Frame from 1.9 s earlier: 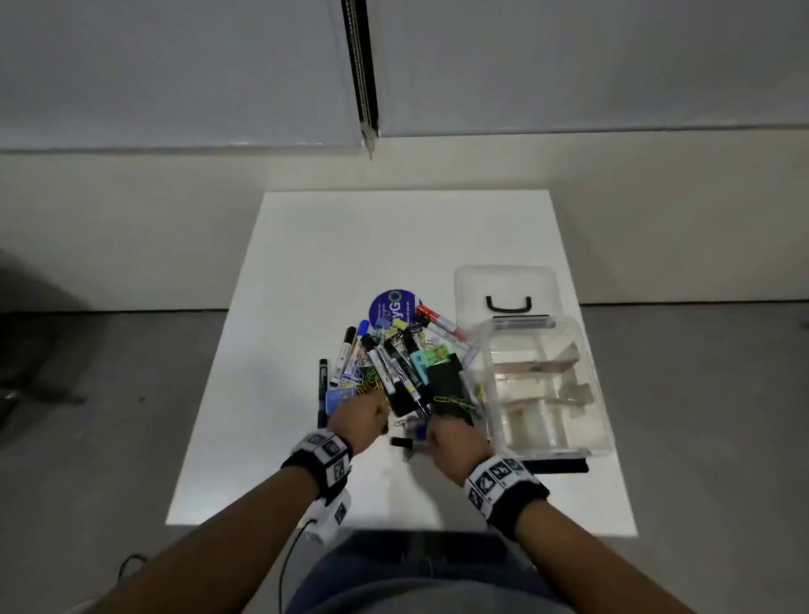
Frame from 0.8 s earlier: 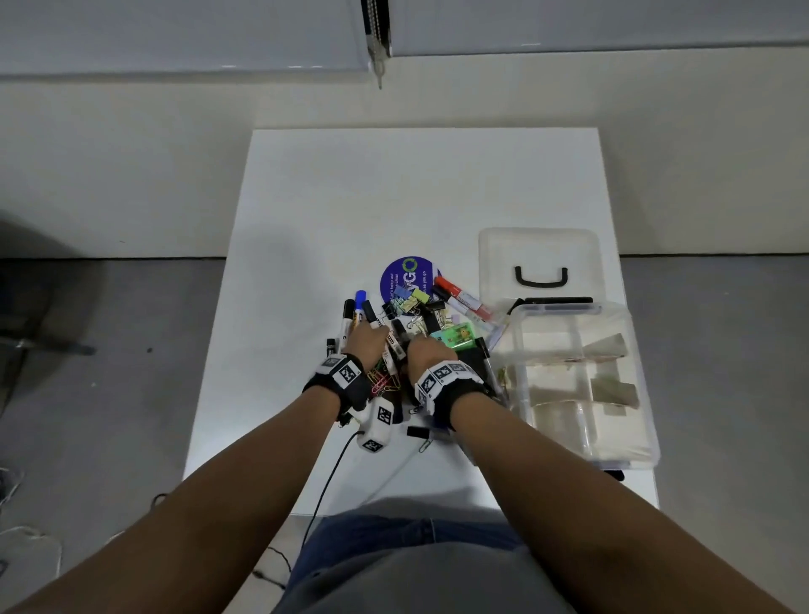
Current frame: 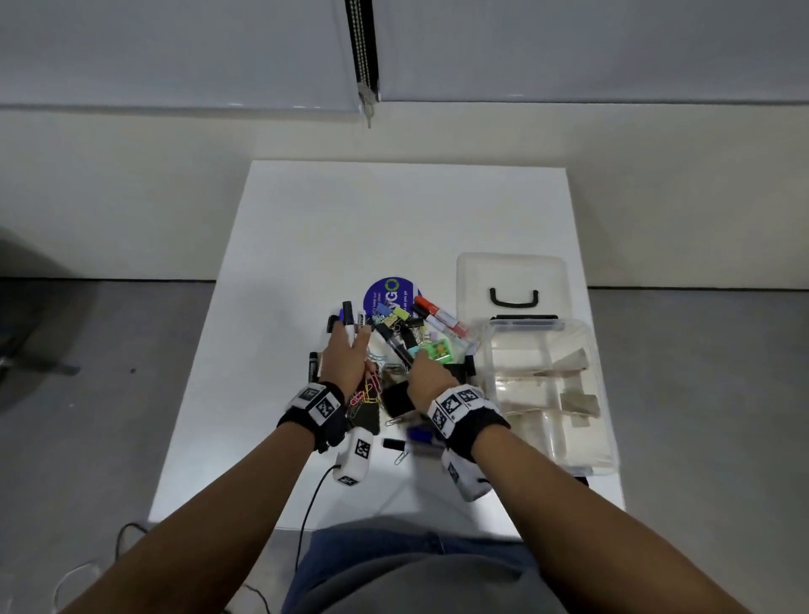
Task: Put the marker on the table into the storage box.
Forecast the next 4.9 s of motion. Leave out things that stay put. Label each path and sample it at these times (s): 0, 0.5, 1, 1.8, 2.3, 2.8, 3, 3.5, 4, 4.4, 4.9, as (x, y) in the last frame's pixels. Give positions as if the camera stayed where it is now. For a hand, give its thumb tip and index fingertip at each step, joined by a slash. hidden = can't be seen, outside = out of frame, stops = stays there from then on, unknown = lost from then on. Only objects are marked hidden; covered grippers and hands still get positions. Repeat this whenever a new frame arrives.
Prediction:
white marker with black cap: (350, 325) (507, 350) (566, 398) (539, 395) (539, 395) (539, 395) hidden hidden hidden hidden hidden
bunch of black markers: (394, 346) (548, 399) (579, 398) (531, 381) (531, 381) (531, 381) (531, 381) hidden hidden hidden hidden
pair of blue-capped and black-capped markers: (336, 324) (336, 324) (336, 324) (345, 332) (343, 313) (456, 330) (504, 363) (560, 392) (548, 385) stops
red-capped markers: (440, 318) (440, 318) (440, 318) (432, 310) (432, 315) (542, 364) (531, 402) stops
pair of lilac markers with black caps: (478, 350) (478, 350) (478, 350) (478, 350) (478, 350) (478, 350) (478, 350) (478, 350) (478, 350) (485, 353) (500, 299)
left hand: (369, 323)/(357, 324) (511, 371)/(505, 353) (555, 403)/(555, 391) (347, 347)/(329, 330) (348, 325)/(338, 321) (449, 342)/(455, 330) (490, 371)/(497, 364) (565, 400)/(584, 385) (465, 405)/(463, 354) (487, 373)/(474, 349) (504, 301)/(495, 294)
right hand: (416, 378)/(418, 366) (582, 394)/(568, 384) (609, 395)/(597, 394) (430, 332)/(444, 314) (430, 322)/(441, 324) (572, 364)/(549, 356) (555, 405)/(537, 389) (611, 398)/(612, 381) (621, 395)/(624, 383) stops

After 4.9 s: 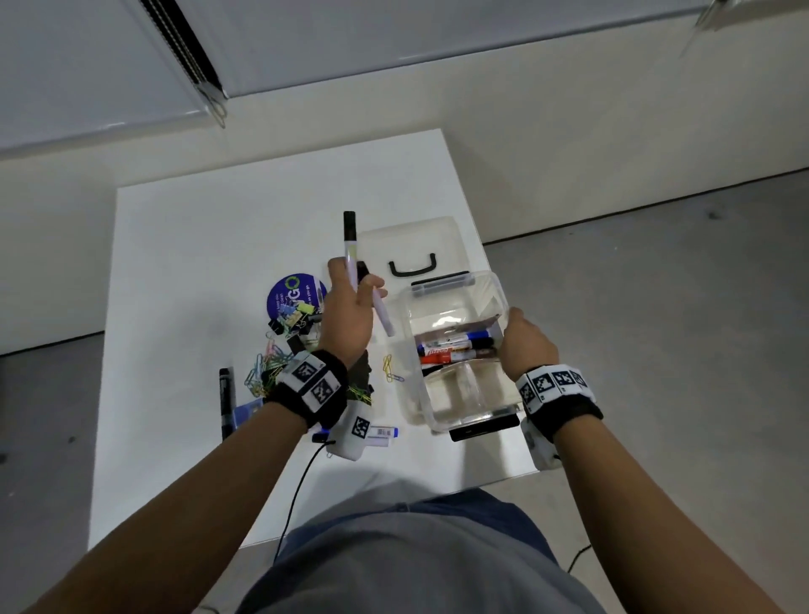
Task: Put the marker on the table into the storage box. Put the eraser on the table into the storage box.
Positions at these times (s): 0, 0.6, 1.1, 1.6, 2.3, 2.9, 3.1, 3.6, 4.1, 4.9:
pair of lilac markers with black caps: (360, 272) (464, 350) (434, 355) (434, 355) (434, 355) hidden hidden hidden hidden hidden
pair of pale markers with blue and black caps: (369, 436) (369, 436) (369, 436) (355, 430) (425, 332) (447, 339) stops
teal highlighter: (306, 355) (306, 355) (277, 343) (303, 363) (332, 339) (364, 313) (462, 343) (453, 349) (443, 356) (443, 356)
blue eraser with dark felt: (359, 380) (359, 380) (359, 380) (359, 380) (359, 380) (359, 380) (359, 380) (359, 380) (383, 398) (345, 349)
orange eraser with dark felt: (325, 385) (325, 385) (325, 385) (325, 385) (325, 385) (325, 385) (325, 385) (325, 385) (322, 380) (296, 430)
left hand: (369, 273)/(361, 268) (440, 355)/(445, 348) (306, 355)/(286, 346) (305, 375)/(300, 369) (328, 420)/(328, 400) (343, 333)/(346, 328) (440, 351)/(438, 339) (339, 366)/(338, 346) (325, 400)/(307, 369) (343, 354)/(339, 335)
right hand: (507, 334)/(511, 323) (504, 341)/(507, 324) (361, 391)/(356, 386) (359, 435)/(368, 423) (454, 339)/(445, 334) (498, 335)/(498, 301) (499, 338)/(498, 295) (432, 355)/(406, 326) (364, 421)/(362, 395) (347, 323)/(342, 328)

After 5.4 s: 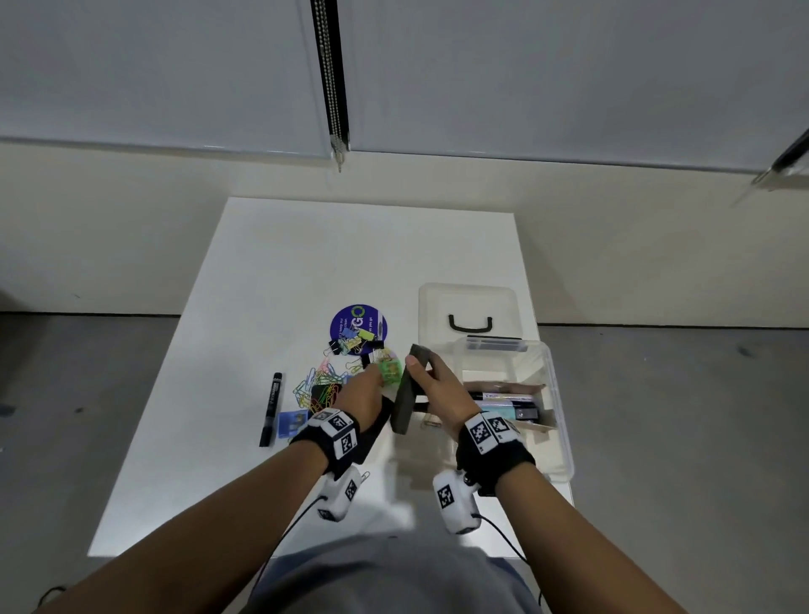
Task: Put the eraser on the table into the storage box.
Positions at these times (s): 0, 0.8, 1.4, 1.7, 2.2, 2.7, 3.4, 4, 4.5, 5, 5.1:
blue eraser with dark felt: (410, 389) (487, 370) (480, 380) (486, 372) stops
orange eraser with dark felt: (372, 430) (376, 414) (376, 414) (376, 414) (366, 427) (382, 385) (391, 390) (404, 388) (488, 340) (484, 370) (482, 371)
yellow eraser with dark felt: (325, 399) (325, 399) (325, 399) (334, 416) (326, 408) (343, 374) (358, 380) (372, 376) (424, 357) (461, 363) (460, 365)
left hand: (379, 385)/(383, 381) (472, 382)/(459, 384) (462, 382)/(450, 391) (323, 403)/(318, 387) (342, 410)/(323, 376) (349, 363)/(344, 355) (366, 362)/(372, 368) (369, 356)/(382, 367) (419, 352)/(407, 335) (444, 358)/(437, 347) (443, 360)/(436, 349)
right hand: (405, 355)/(410, 349) (492, 368)/(491, 366) (482, 373)/(487, 376) (401, 393)/(389, 384) (351, 439)/(349, 407) (356, 366)/(367, 377) (376, 381)/(371, 386) (384, 381)/(383, 379) (500, 340)/(488, 327) (492, 367)/(481, 353) (493, 368)/(483, 354)

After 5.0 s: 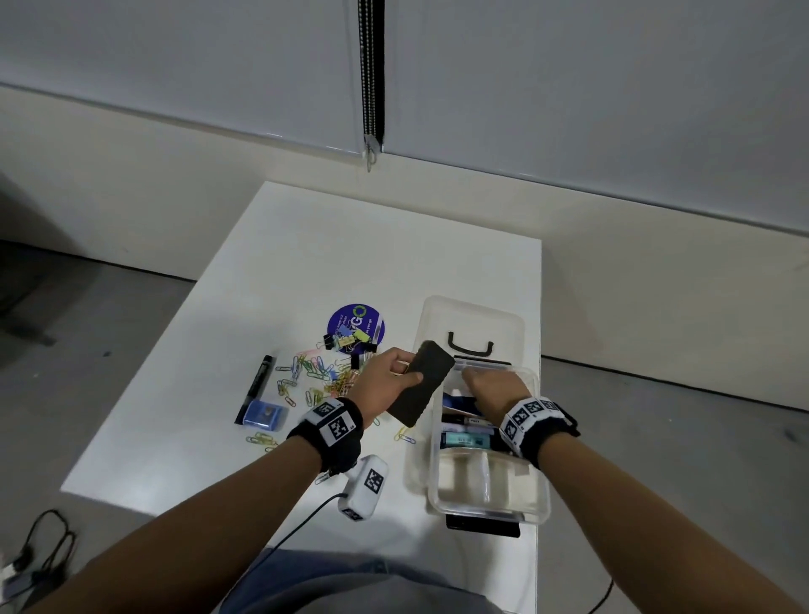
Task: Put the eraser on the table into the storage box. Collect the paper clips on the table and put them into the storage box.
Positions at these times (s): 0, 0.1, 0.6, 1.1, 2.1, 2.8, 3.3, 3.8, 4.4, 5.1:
yellow eraser with dark felt: (421, 382) (419, 385) (477, 366) (497, 389) (484, 393) stops
small blue plastic case: (263, 414) (263, 414) (263, 414) (263, 414) (264, 419) (371, 375) (466, 374) hidden hidden (441, 382)
small green plastic case: (374, 375) (374, 375) (374, 375) (374, 375) (358, 378) (420, 351) (486, 385) (466, 390) stops
left hand: (421, 374)/(418, 361) (420, 376)/(417, 363) (470, 378)/(481, 357) (456, 380)/(453, 353) (288, 401)/(296, 386) (385, 365)/(368, 363) (475, 375)/(464, 362) (439, 392)/(446, 371) (355, 336)/(352, 307) (311, 332)/(320, 335)
right hand: (475, 394)/(468, 377) (476, 394)/(470, 378) (489, 342)/(479, 366) (522, 387)/(516, 369) (363, 370)/(360, 356) (404, 359)/(424, 338) (477, 391)/(508, 366) (474, 393)/(481, 390) (385, 329)/(390, 318) (364, 342)/(372, 337)

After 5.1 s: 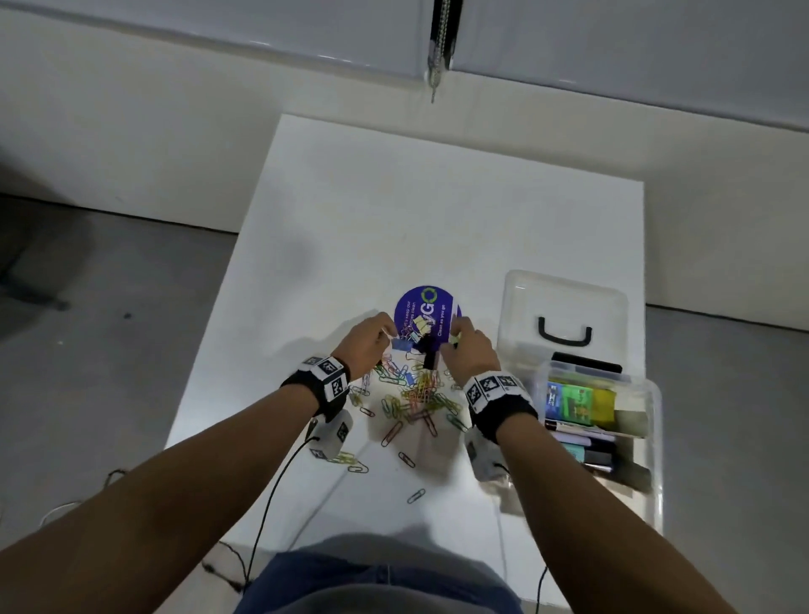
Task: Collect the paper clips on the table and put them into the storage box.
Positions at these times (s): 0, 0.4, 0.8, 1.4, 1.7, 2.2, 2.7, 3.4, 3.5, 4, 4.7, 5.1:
bunch of blue and black binder clips: (397, 342) (409, 341) (392, 344) (546, 434) (572, 480) (549, 499) stops
bunch of yellow and black binder clips: (442, 343) (437, 353) (444, 357) (606, 431) (599, 469) (552, 513) stops
few black and cream binder clips: (422, 329) (422, 329) (422, 329) (422, 329) (422, 329) (422, 329) (422, 329) (422, 329) (420, 335) (411, 339) (514, 423) (569, 508)
left hand: (381, 334)/(391, 334) (412, 344)/(406, 343) (398, 341)/(387, 347) (553, 455)/(554, 433) (578, 509)/(580, 473) (527, 450)/(535, 441) (385, 359)/(384, 338) (405, 329)/(409, 307) (430, 346)/(429, 303) (414, 346)/(411, 342) (527, 440)/(533, 440) (569, 529)/(588, 493)
right hand: (448, 344)/(453, 334) (423, 355)/(437, 353) (437, 366)/(443, 353) (601, 417)/(597, 423) (594, 469)/(593, 466) (589, 478)/(580, 473) (471, 385)/(484, 360) (463, 359)/(468, 338) (447, 363)/(454, 331) (445, 378)/(457, 360) (568, 427)/(574, 431) (580, 502)/(579, 500)

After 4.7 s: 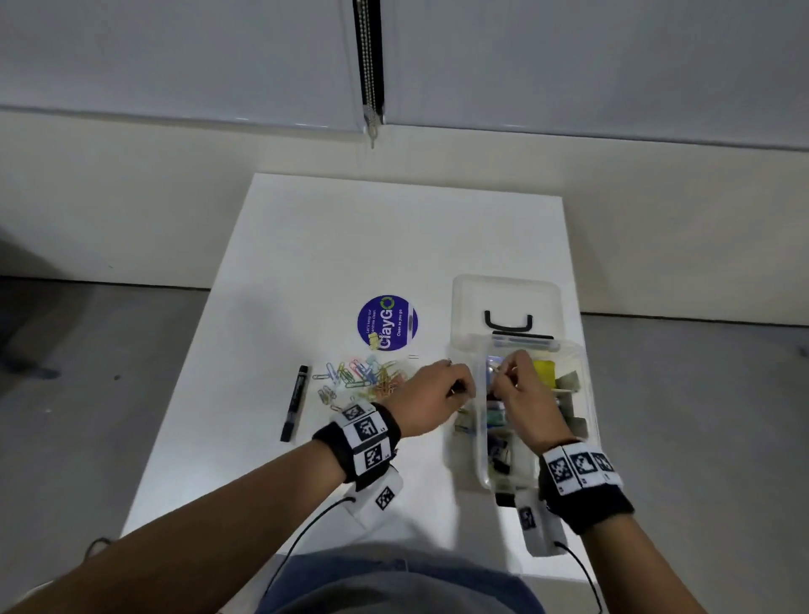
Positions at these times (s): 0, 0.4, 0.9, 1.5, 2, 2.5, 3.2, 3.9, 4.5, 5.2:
few black and cream binder clips: (458, 386) (514, 456) hidden hidden hidden hidden (501, 455) stops
all-black marker: (295, 404) (295, 404) (295, 404) (295, 404) (295, 404) (295, 404) (295, 404) (427, 366) (517, 401) (517, 401)
left hand: (463, 391)/(470, 392) (510, 467)/(523, 434) (377, 347)/(398, 324) (342, 349)/(346, 348) (367, 352)/(364, 344) (487, 412)/(485, 412) (407, 387)/(416, 373) (419, 381)/(423, 365) (465, 388)/(475, 386) (332, 416)/(336, 408)
right hand: (496, 376)/(502, 378) (520, 446)/(520, 446) (439, 373)/(436, 373) (373, 379)/(371, 361) (407, 358)/(411, 363) (506, 417)/(503, 416) (558, 420)/(551, 399) (587, 447)/(591, 390) (569, 428)/(579, 377) (393, 443)/(417, 404)

